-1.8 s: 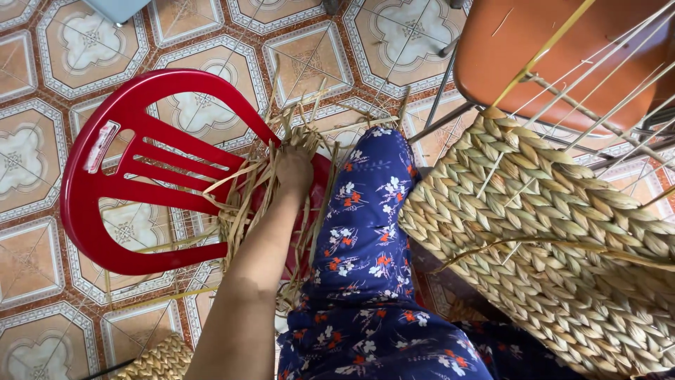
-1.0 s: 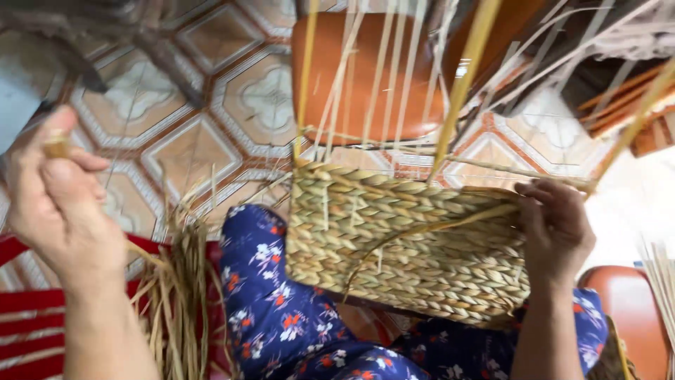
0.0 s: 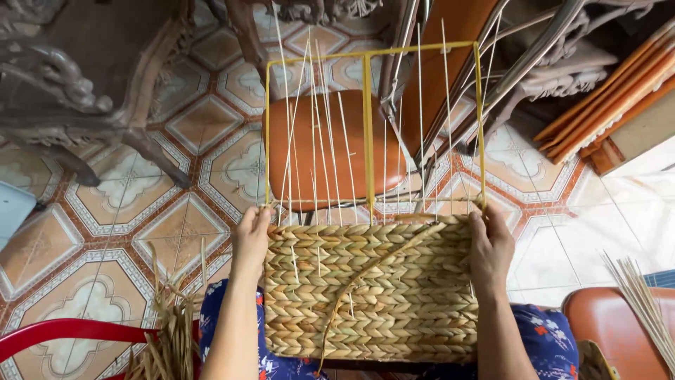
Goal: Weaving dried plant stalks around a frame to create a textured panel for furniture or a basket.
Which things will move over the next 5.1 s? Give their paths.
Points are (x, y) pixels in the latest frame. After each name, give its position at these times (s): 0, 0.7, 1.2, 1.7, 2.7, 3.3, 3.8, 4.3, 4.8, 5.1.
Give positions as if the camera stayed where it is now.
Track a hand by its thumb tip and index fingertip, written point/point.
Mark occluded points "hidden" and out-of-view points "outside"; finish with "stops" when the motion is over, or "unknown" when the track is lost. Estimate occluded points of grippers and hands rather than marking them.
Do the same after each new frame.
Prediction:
woven panel on yellow frame: (371, 264) (386, 269) (385, 264) (374, 271) (368, 267) (358, 273) (401, 291) (403, 289) (376, 278) (376, 278)
orange padded metal chair: (333, 148) (333, 148) (333, 148) (333, 148) (333, 148) (333, 148) (333, 148) (333, 148) (333, 148) (318, 155)
dried plant stalk: (216, 269) (218, 255) (240, 192) (324, 245) (322, 256) (328, 260) (423, 268) (319, 286) (343, 295) (333, 303)
left hand: (263, 210)/(270, 215) (273, 211)/(287, 215) (249, 198)/(245, 189) (475, 247)/(471, 237) (430, 254)/(448, 230) (457, 266)/(452, 252) (428, 208)/(451, 211) (412, 246)/(403, 232) (240, 168)/(234, 165) (271, 186)/(262, 189)
right hand: (474, 215)/(481, 202) (514, 235)/(518, 221) (518, 235)/(527, 219) (491, 247)/(496, 242) (490, 235)/(489, 230) (466, 237)/(471, 230) (468, 234)/(467, 226) (453, 241)/(453, 231) (453, 241)/(454, 235) (451, 251)/(453, 246)

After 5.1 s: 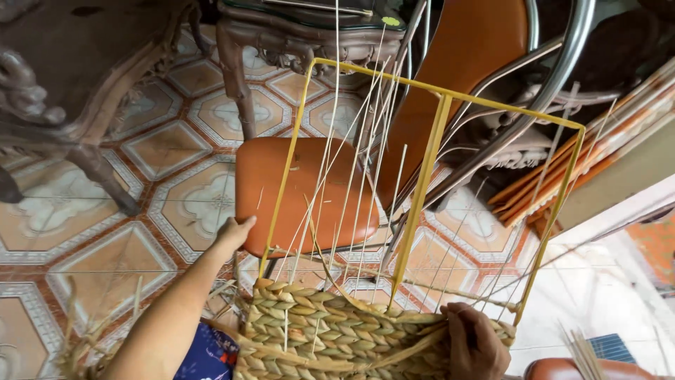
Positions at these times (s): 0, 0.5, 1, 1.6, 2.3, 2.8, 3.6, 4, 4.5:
woven panel on yellow frame: (374, 338) (372, 336) (377, 333) (381, 342) (390, 349) (386, 341) (391, 355) (387, 344) (414, 370)
dried plant stalk: (327, 364) (322, 362) (330, 361) (346, 368) (362, 369) (358, 371) (331, 378) (335, 371) (438, 325)
left hand: (255, 220)/(244, 222) (250, 218)/(250, 223) (236, 219)/(235, 220) (242, 233)/(263, 234) (265, 289)/(281, 294) (265, 287)/(281, 295) (457, 374)/(446, 344) (446, 318)/(454, 303) (431, 328)/(424, 321)
right hand: (453, 314)/(454, 309) (456, 314)/(456, 309) (458, 306)/(458, 303) (461, 296)/(463, 292) (465, 295)/(467, 286) (460, 300)/(460, 290) (474, 296)/(475, 291) (479, 295)/(482, 295) (460, 331)/(460, 306)

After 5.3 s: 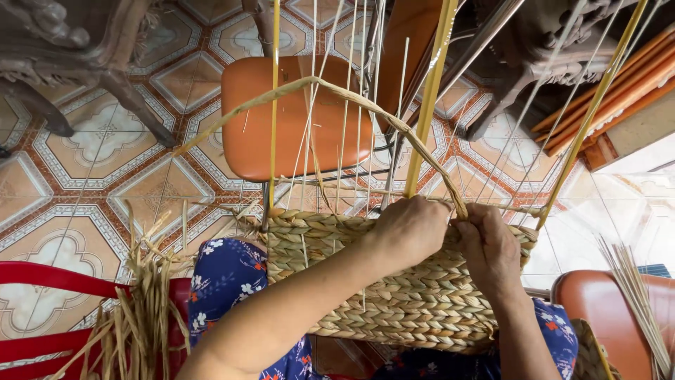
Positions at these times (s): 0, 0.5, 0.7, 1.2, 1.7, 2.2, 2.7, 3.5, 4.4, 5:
dried plant stalk: (322, 84) (291, 168) (230, 210) (266, 234) (286, 239) hidden hidden (340, 136) (329, 243) (322, 318)
left hand: (440, 220)/(436, 228) (429, 221)/(424, 217) (424, 224)/(415, 216) (395, 243)/(384, 241) (426, 222)/(419, 227) (429, 212)/(443, 193) (393, 248)/(419, 209) (436, 206)/(433, 199) (378, 238)/(380, 223) (394, 236)/(386, 231)
right hand: (465, 221)/(467, 212) (456, 225)/(451, 211) (453, 220)/(454, 212) (442, 238)/(442, 213) (444, 218)/(447, 207) (441, 218)/(437, 206) (455, 215)/(455, 210) (442, 215)/(441, 207) (431, 224)/(427, 208) (422, 225)/(420, 209)

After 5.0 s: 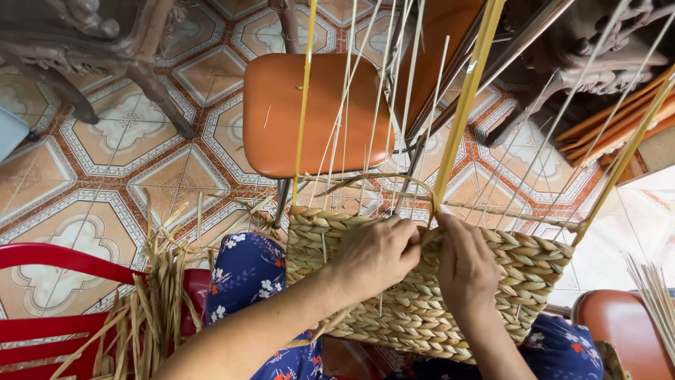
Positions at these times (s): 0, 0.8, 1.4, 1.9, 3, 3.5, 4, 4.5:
woven panel on yellow frame: (420, 274) (418, 266) (415, 268) (417, 267) (417, 267) (406, 270) (420, 279) (427, 278)
dried plant stalk: (337, 319) (359, 302) (375, 291) stops
dried plant stalk: hidden hidden hidden hidden (176, 334) (170, 300) (88, 246) (306, 246)
left hand: (417, 241)/(408, 236) (423, 207)/(417, 210) (410, 213)/(404, 215) (383, 204)/(385, 208) (194, 244)/(195, 242) (159, 223)/(163, 222) (95, 141)/(104, 130) (428, 235)/(426, 225)
right hand: (447, 232)/(446, 216) (460, 244)/(454, 222) (497, 247)/(490, 239) (495, 245)/(487, 241) (471, 254)/(464, 239) (461, 248)/(452, 233) (463, 247)/(462, 233) (447, 227)/(455, 220)

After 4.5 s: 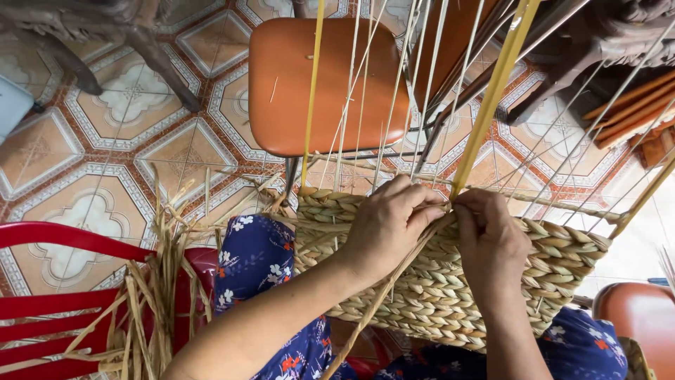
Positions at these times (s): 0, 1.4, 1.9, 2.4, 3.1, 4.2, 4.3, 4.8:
woven panel on yellow frame: (438, 259) (429, 256) (427, 253) (425, 254) (425, 259) (428, 264) (423, 264) (419, 257)
dried plant stalk: (311, 225) (397, 211) (396, 223) (396, 234) hidden (273, 248) (252, 265) (231, 266)
left hand: (441, 214)/(439, 204) (382, 217)/(382, 219) (434, 206)/(430, 203) (388, 201)/(388, 195) (395, 204)/(377, 193) (354, 224)/(357, 133) (369, 212)/(355, 130) (372, 205)/(357, 187)
right hand: (460, 206)/(469, 199) (443, 222)/(445, 197) (449, 206)/(446, 197) (438, 199)/(439, 192) (420, 199)/(423, 188) (417, 201)/(420, 189) (416, 195)/(417, 187) (420, 191)/(426, 188)

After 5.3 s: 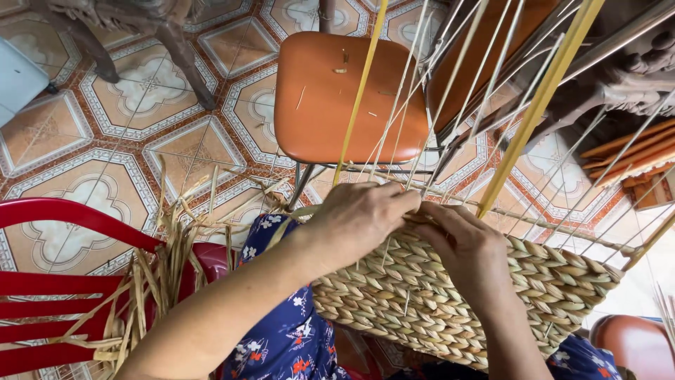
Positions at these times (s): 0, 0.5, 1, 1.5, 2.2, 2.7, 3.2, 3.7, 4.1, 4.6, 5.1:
woven panel on yellow frame: (438, 272) (434, 276) (433, 271) (431, 263) (433, 281) (423, 275) (425, 271) (425, 272) (429, 266) (431, 270) (428, 276)
dried plant stalk: (285, 224) (276, 254) (267, 274) (274, 204) (371, 199) (327, 246) (304, 215) (283, 185) (301, 194) (318, 195) hidden
left hand: (398, 216)/(402, 200) (419, 231)/(408, 229) (424, 242)/(432, 232) (397, 229)/(401, 193) (407, 241)/(398, 214) (393, 188)/(399, 166) (411, 214)/(426, 181) (352, 194)/(341, 184) (362, 209)/(363, 190) (387, 259)/(368, 237) (321, 191)/(327, 200)
right hand: (420, 231)/(425, 206) (436, 209)/(444, 201) (424, 212)/(423, 199) (430, 196)/(431, 192) (414, 203)/(419, 196) (419, 205)/(423, 198) (419, 201)/(420, 197) (407, 199)/(410, 192) (423, 198)/(420, 187) (414, 215)/(393, 192) (386, 223)/(383, 195)

